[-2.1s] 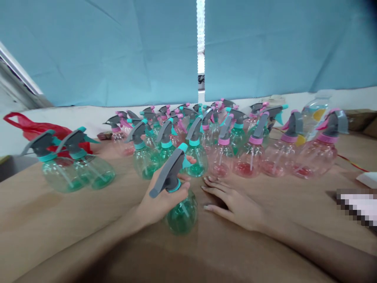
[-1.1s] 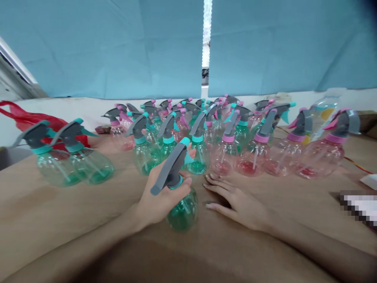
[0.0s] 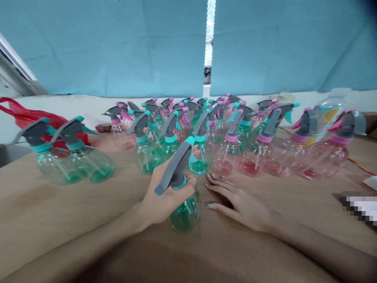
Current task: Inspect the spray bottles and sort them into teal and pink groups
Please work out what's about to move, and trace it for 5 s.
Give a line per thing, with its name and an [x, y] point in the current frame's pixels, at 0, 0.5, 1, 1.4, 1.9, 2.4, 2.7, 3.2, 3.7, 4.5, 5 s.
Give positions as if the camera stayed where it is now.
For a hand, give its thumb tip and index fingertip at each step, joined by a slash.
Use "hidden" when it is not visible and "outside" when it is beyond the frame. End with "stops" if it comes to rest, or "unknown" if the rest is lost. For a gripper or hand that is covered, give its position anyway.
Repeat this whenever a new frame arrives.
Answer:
teal spray bottle with grey trigger head: [183, 191] [182, 192] [181, 192] [180, 193] [181, 192] [184, 199] [185, 200] [185, 199] [184, 200] [186, 199] [184, 203]

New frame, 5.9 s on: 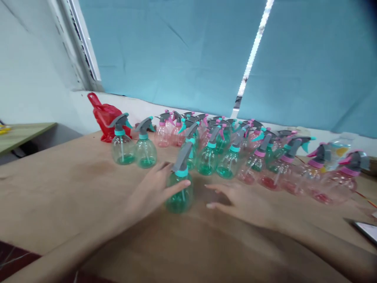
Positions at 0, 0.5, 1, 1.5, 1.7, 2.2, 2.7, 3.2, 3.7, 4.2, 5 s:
teal spray bottle with grey trigger head: [180, 182] [161, 157] [166, 152] [166, 150] stops
teal spray bottle with grey trigger head: [190, 145] [188, 149] [188, 149] [187, 152] [187, 152] [188, 153] [191, 168] [194, 189] [196, 186] [210, 183] [217, 179]
left hand: [189, 178]/[183, 172] [166, 154]/[162, 151] [170, 150]/[167, 144] [170, 148]/[167, 137] [170, 147]/[167, 138] [165, 163]/[159, 145] [178, 176]/[174, 159] [213, 177]/[208, 157] [210, 173]/[212, 160] [229, 172]/[229, 162] [233, 166]/[235, 154]
right hand: [211, 204]/[206, 186] [186, 155]/[195, 143] [182, 150]/[190, 146] [182, 152]/[190, 148] [182, 153]/[191, 149] [182, 154]/[191, 147] [187, 171]/[195, 165] [182, 211]/[191, 183] [223, 208]/[219, 185] [230, 214]/[226, 186] unknown

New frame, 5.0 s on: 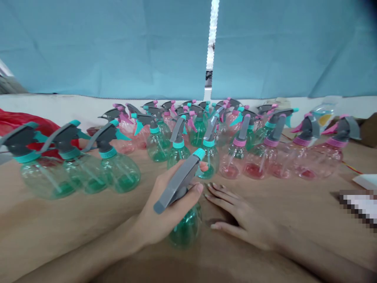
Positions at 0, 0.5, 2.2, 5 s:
teal spray bottle with grey trigger head: [184, 206] [183, 206] [180, 196] [180, 196]
left hand: [202, 184]/[205, 161] [198, 187]/[206, 169] [191, 179]/[196, 165] [191, 180]/[195, 163]

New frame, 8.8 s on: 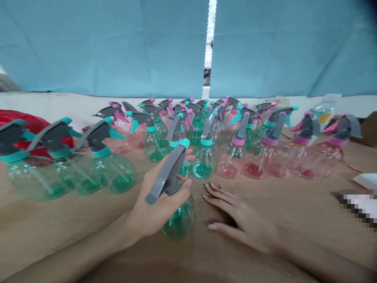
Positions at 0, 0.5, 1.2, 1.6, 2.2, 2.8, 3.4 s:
left hand: [190, 178]/[192, 156] [190, 177]/[192, 156] [188, 177]/[190, 157] [188, 178]/[190, 166] unknown

